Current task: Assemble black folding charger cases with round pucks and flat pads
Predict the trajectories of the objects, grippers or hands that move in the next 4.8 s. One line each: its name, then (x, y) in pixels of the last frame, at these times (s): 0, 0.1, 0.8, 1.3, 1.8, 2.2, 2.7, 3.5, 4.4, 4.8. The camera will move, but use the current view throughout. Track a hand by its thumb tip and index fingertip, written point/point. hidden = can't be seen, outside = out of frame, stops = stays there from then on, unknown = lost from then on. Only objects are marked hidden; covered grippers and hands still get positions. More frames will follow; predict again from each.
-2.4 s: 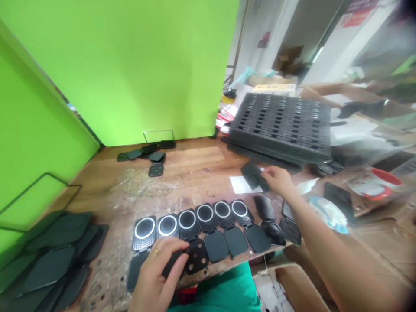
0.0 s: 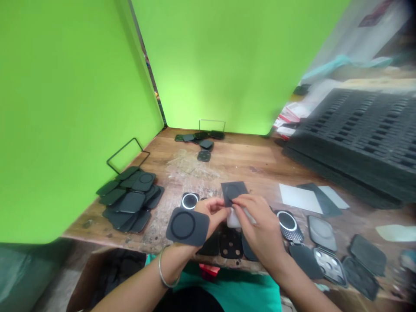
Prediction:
black adhesive pad with ring: (187, 226) (187, 234) (171, 234) (192, 235) (190, 251) (152, 255) (167, 254) (149, 236) (153, 237) (154, 237)
black adhesive pad with ring: (234, 192) (226, 198) (262, 241) (259, 245) (255, 249) (206, 212) (213, 196) (214, 222) (216, 226) (216, 226)
white backing sheet: (233, 218) (233, 222) (236, 228) hidden hidden hidden hidden hidden hidden hidden
black folding charger case: (188, 206) (188, 206) (188, 206) (188, 206) (188, 206) (188, 206) (188, 212) (196, 234) (198, 236) (199, 236)
left hand: (236, 210)/(229, 209) (236, 213)/(229, 213) (231, 225)/(225, 224) (252, 228)/(242, 223) (252, 260)/(253, 250) (205, 225)/(206, 216) (184, 230)/(178, 195) (201, 224)/(201, 220) (205, 227)/(206, 223) (206, 227)/(206, 222)
right hand: (239, 207)/(232, 204) (233, 207)/(229, 207) (263, 216)/(257, 218) unknown

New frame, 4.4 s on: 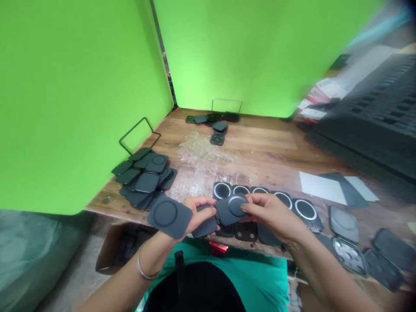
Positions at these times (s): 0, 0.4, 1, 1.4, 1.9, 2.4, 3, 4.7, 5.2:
black adhesive pad with ring: (169, 216) (170, 216) (171, 219) (171, 224) (170, 228) (179, 241) (177, 232) hidden (111, 180)
black folding charger case: (214, 218) (214, 218) (215, 217) (214, 217) (215, 220) (218, 213) (223, 219) hidden hidden
pile of black charger cases: (144, 178) (144, 178) (144, 178) (144, 178) (144, 178) (144, 178) (144, 178) (157, 181) (164, 191)
left hand: (222, 209)/(221, 206) (222, 209)/(220, 205) (220, 205)/(218, 204) (214, 206)/(215, 203) (217, 210)/(220, 208) (221, 206)/(224, 201) (229, 207)/(225, 202) unknown
right hand: (238, 206)/(250, 213) (237, 207)/(249, 213) (239, 206)/(250, 214) (238, 205)/(247, 215) (235, 207)/(245, 214) (248, 203)/(244, 203) (250, 201)/(261, 186) (160, 172)/(163, 171) (159, 179)/(159, 177)

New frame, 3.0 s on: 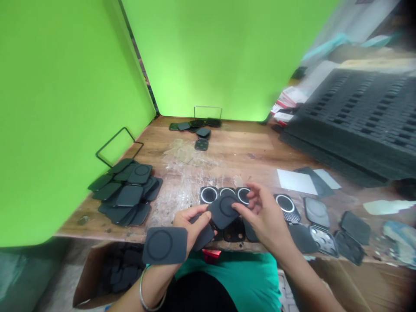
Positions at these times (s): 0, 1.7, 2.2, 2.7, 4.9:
black adhesive pad with ring: (164, 245) hidden (87, 199) hidden outside
pile of black charger cases: (126, 192) (135, 197) (140, 211) (126, 240) hidden
right hand: (234, 203)/(243, 188) (144, 184)/(147, 183) (143, 192)/(143, 190) (123, 224)/(130, 209) (171, 301)/(177, 298)

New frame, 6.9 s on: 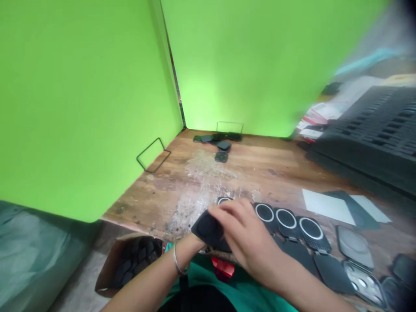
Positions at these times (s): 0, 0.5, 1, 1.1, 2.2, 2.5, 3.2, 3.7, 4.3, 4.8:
black adhesive pad with ring: (208, 228) (204, 244) (259, 214) (261, 214) (227, 232) (227, 234) (228, 235) (228, 235) (227, 233) (226, 232)
black folding charger case: (225, 203) (225, 203) (227, 221) (224, 217) (212, 241) (211, 243) (213, 244) (212, 244) stops
right hand: (224, 224)/(206, 213) (218, 269)/(208, 268) (271, 216)/(276, 225) (273, 213)/(277, 222) (232, 224)/(237, 227) (231, 225)/(237, 229) (233, 226)/(238, 230) (233, 226)/(242, 232) (233, 224)/(243, 235) (236, 224)/(241, 234)

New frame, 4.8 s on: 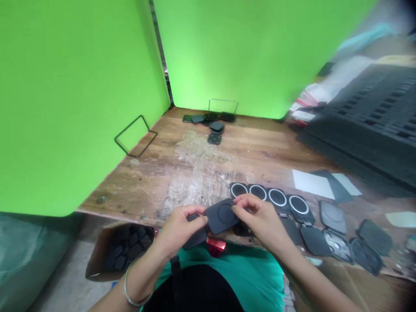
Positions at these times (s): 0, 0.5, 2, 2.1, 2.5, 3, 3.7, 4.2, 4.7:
black adhesive pad with ring: (222, 215) (222, 217) (156, 166) (158, 165) (153, 172) stops
black folding charger case: (207, 225) (207, 228) (148, 172) (151, 172) (144, 181) stops
white backing sheet: (313, 184) (313, 184) (314, 180) (317, 182) hidden hidden (203, 194) (213, 188) (216, 190)
black adhesive pad with ring: hidden hidden hidden hidden (234, 181) (199, 198) (241, 168) (172, 216) (177, 212)
black adhesive pad with ring: hidden hidden hidden hidden (226, 208) (207, 215) (198, 211) (203, 200) (213, 208)
left hand: (211, 218)/(213, 216) (212, 221)/(215, 217) (156, 171)/(152, 164) (165, 172)/(162, 167) (218, 188)/(224, 193) (209, 205)/(208, 205) (199, 204)/(197, 200) (201, 192)/(203, 191) (210, 191)/(209, 201)
right hand: (233, 206)/(238, 216) (234, 208)/(239, 217) (322, 189)/(315, 174) (325, 184)/(319, 175) (252, 197)/(243, 198) (205, 202)/(201, 198) (252, 158)/(249, 167) (195, 234)/(182, 219) (223, 200)/(215, 194)

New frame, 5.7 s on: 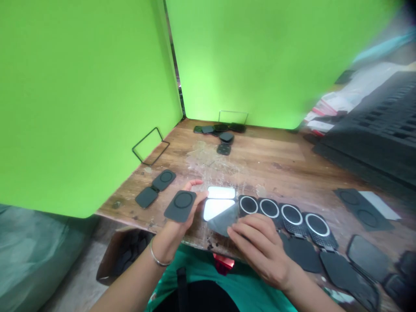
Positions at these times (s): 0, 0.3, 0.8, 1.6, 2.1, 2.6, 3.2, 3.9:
black folding charger case with holes: (249, 211) (249, 211) (262, 219) (224, 217) (218, 235) (218, 217) (231, 244) (227, 245)
white backing sheet: (220, 202) (207, 184) (201, 180) stops
black adhesive pad with ring: (181, 205) (179, 196) (233, 255) (193, 225) (185, 225) (181, 229) (182, 234) (189, 229)
black adhesive pad with ring: (224, 221) (270, 224) (293, 203) (255, 208) (236, 217) (242, 197) (242, 208) (242, 225)
left hand: (209, 190)/(203, 182) (197, 178)/(191, 175) (257, 231)/(259, 222) (222, 218)/(223, 206) (223, 227)/(231, 221) (218, 214)/(217, 198) (225, 242)/(232, 226) (230, 231)/(240, 228)
right hand: (244, 242)/(228, 234) (293, 238)/(287, 235) (300, 209)/(306, 204) (266, 205)/(269, 211) (248, 210)/(247, 214) (248, 207)/(243, 204) (250, 213)/(244, 215) (252, 216)/(252, 222)

